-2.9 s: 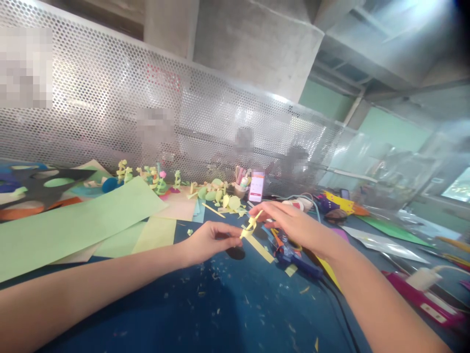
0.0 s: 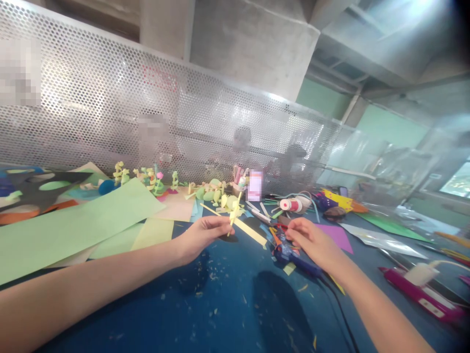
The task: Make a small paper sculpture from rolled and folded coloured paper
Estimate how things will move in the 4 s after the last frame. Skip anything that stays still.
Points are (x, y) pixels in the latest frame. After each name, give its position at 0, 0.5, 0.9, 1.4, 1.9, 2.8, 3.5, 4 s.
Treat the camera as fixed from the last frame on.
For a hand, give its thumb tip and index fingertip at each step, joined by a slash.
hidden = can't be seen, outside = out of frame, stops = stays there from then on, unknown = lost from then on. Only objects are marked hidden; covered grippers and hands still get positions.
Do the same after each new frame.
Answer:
yellow paper sculpture with trailing strip: (234, 213) (243, 225) (243, 225) (243, 224) (240, 215) (242, 224) (244, 221) (245, 221)
left hand: (231, 228)/(234, 230) (239, 238)/(241, 243) (240, 240)/(245, 238) (239, 239)/(241, 241) (235, 232)/(240, 235) (237, 238)/(241, 242) (237, 235)/(240, 240) (235, 233)/(242, 229)
right hand: (286, 230)/(289, 232) (259, 232)/(253, 230) (248, 241)/(245, 232) (251, 242)/(247, 234) (258, 219)/(249, 218) (254, 217)/(244, 206) (255, 220)/(250, 217) (250, 230)/(249, 223)

